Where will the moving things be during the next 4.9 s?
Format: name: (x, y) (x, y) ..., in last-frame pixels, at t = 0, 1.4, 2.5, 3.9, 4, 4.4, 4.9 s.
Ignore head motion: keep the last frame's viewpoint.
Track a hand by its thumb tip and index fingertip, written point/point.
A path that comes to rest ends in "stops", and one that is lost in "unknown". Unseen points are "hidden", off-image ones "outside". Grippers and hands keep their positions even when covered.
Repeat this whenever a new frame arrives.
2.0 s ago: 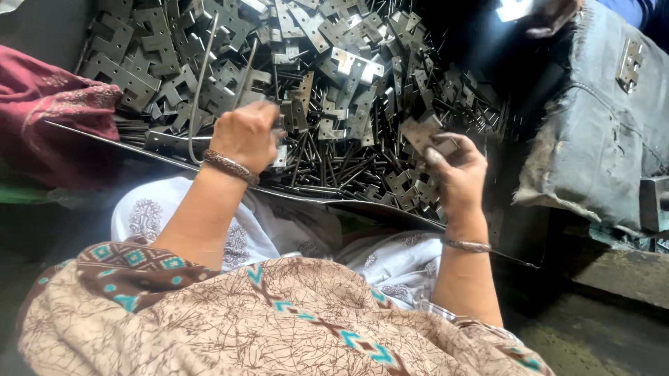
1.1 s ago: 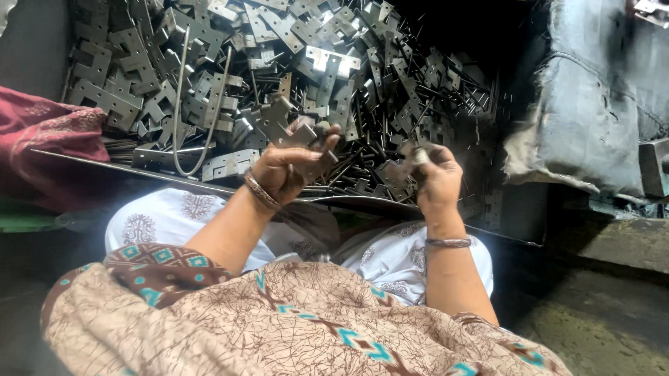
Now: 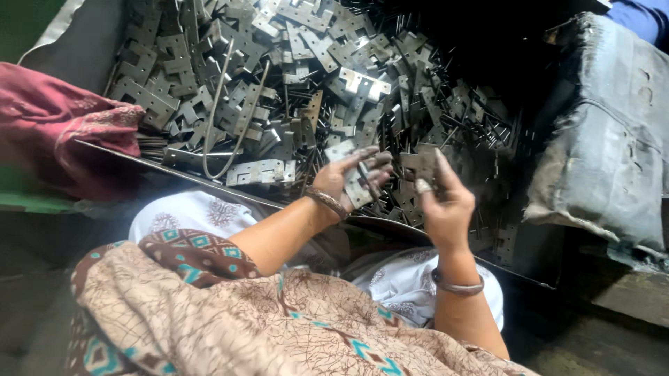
notched metal hinge leaf: (420, 167) (630, 182) (630, 182) hidden hidden hidden hidden
notched metal hinge leaf: (350, 173) (622, 173) (622, 173) hidden hidden hidden hidden
notched metal hinge leaf: hidden hidden (413, 202) (446, 169) (465, 169) (466, 184) (434, 168)
notched metal hinge leaf: hidden hidden hidden (306, 126) (296, 98) (310, 123) (325, 149)
left hand: (356, 152)/(374, 151) (316, 112)/(309, 113) (300, 142)/(289, 130) (288, 83)/(301, 67) (309, 90)/(311, 73) (330, 122)/(329, 122) (329, 129)/(342, 126)
right hand: (417, 185)/(428, 152) (428, 186)/(431, 156) (406, 192)/(412, 163) (459, 170)/(470, 143) (476, 169)/(484, 148) (480, 182)/(476, 173) (420, 182)/(424, 148)

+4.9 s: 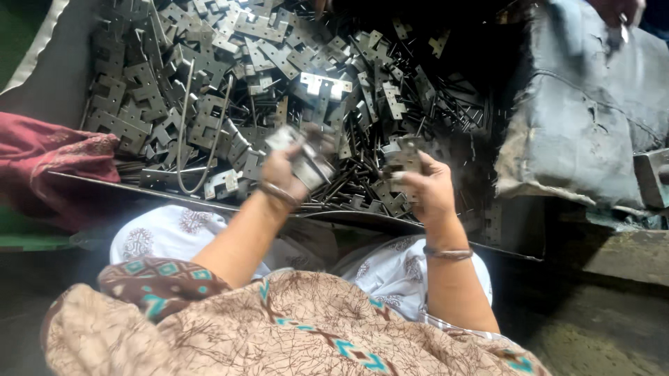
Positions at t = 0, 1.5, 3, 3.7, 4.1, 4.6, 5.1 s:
notched metal hinge leaf: (403, 162) (587, 142) hidden hidden hidden hidden hidden
notched metal hinge leaf: (300, 157) (576, 139) hidden hidden hidden hidden hidden
notched metal hinge leaf: hidden (288, 140) (316, 201) (572, 106) (553, 129) stops
notched metal hinge leaf: hidden hidden (326, 205) (574, 109) (563, 131) stops
notched metal hinge leaf: hidden hidden hidden hidden hidden (345, 160) (384, 175)
left hand: (300, 137)/(312, 132) (274, 155)/(264, 126) (318, 161)/(351, 169) (288, 180)/(265, 161) (272, 130)/(277, 128) (298, 136)/(302, 131) (293, 142)/(300, 137)
right hand: (394, 177)/(394, 144) (338, 158)/(346, 121) (347, 210)/(326, 183) (576, 139)/(598, 107) (376, 163)/(344, 142) (379, 176)/(353, 159) (410, 176)/(402, 171)

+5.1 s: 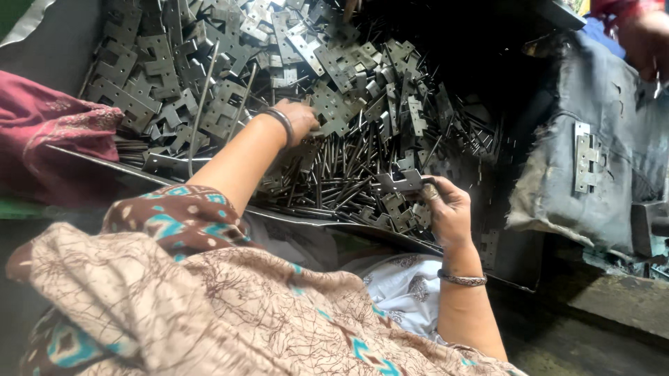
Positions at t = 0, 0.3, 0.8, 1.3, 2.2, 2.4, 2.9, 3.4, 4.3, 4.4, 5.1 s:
notched metal hinge leaf: (400, 183) (392, 187) (421, 181) (389, 178) (603, 180) (603, 180) hidden hidden hidden hidden hidden
notched metal hinge leaf: hidden hidden (322, 155) (382, 173) (593, 173) (593, 173) hidden hidden hidden hidden hidden
notched metal hinge leaf: hidden hidden hidden hidden (322, 159) (288, 136) (350, 171) (353, 179) (596, 149) (586, 163) (586, 163)
notched metal hinge leaf: hidden hidden hidden hidden hidden (410, 169) (447, 183) (412, 174) (605, 166) (594, 177) (594, 177)
notched metal hinge leaf: hidden hidden hidden hidden hidden hidden hidden hidden hidden (332, 162) (357, 186)
left hand: (306, 135)/(313, 132) (310, 131)/(322, 130) (333, 130)/(345, 128) (368, 196)/(352, 170) (326, 149)/(326, 152) (297, 111)/(305, 112) (344, 164)/(344, 164) (356, 158)/(370, 155) (315, 165)/(307, 159) (331, 168)/(325, 159) (344, 188)/(342, 185)
right hand: (423, 186)/(417, 180) (418, 190)/(411, 183) (425, 178)/(427, 163) (400, 201)/(401, 173) (402, 169)/(421, 149) (401, 174)/(424, 147) (455, 187)/(464, 178) (412, 188)/(426, 159) (576, 170)/(599, 150) (487, 173)/(488, 159) (417, 206)/(427, 188)

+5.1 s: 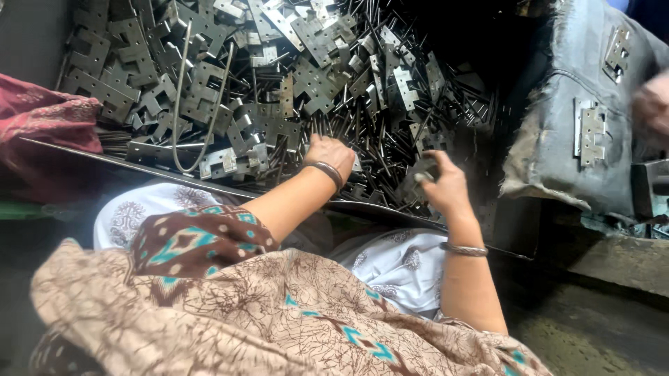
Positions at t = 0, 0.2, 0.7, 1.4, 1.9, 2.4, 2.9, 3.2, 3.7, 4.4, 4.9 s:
notched metal hinge leaf: (352, 162) (351, 161) (353, 174) (618, 114) (592, 132) (592, 132) hidden hidden hidden hidden hidden
notched metal hinge leaf: (418, 178) (440, 178) (376, 163) (622, 116) (604, 137) (604, 137) hidden hidden hidden hidden hidden
notched metal hinge leaf: hidden hidden hidden hidden hidden (410, 177) (451, 155) (403, 154) (554, 114) (615, 139) (615, 139)
notched metal hinge leaf: hidden hidden hidden hidden hidden (343, 116) (349, 124) (355, 162) (543, 111) (604, 134) (604, 134)
notched metal hinge leaf: hidden hidden hidden hidden hidden hidden hidden hidden hidden (310, 127) (318, 144)
left hand: (339, 164)/(337, 162) (335, 174)/(334, 162) (337, 138)/(367, 146) (273, 140)/(266, 132) (270, 132)/(254, 121) (344, 131)/(333, 120) (352, 138)/(355, 127) (372, 148)/(382, 139) (300, 137)/(307, 120) (313, 107)/(304, 97) (305, 148)/(303, 140)
right hand: (415, 179)/(424, 160) (448, 178)/(460, 158) (385, 184)/(395, 169) (611, 147)/(636, 111) (425, 180)/(444, 164) (423, 179)/(418, 166) (441, 169)/(463, 141) (402, 173)/(416, 132) (549, 134)/(564, 109) (427, 160)/(407, 129) (436, 154)/(436, 142)

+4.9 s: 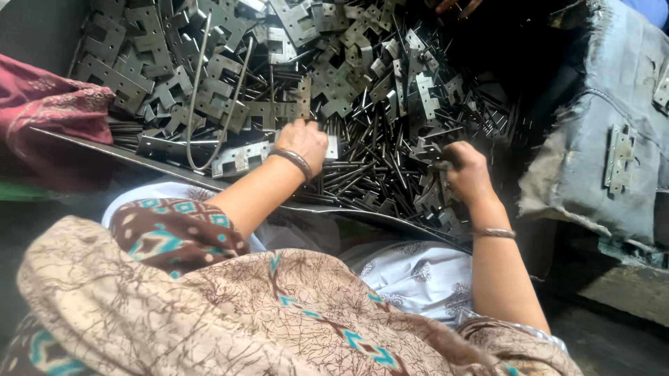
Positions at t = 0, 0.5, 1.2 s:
notched metal hinge leaf: (327, 147) (324, 141) (622, 112)
notched metal hinge leaf: (441, 167) (451, 143) (631, 116)
left hand: (314, 151)/(313, 143) (332, 112)/(340, 114) (285, 127)/(287, 93)
right hand: (444, 165)/(444, 152) (452, 158)/(462, 130) (610, 141)/(647, 111)

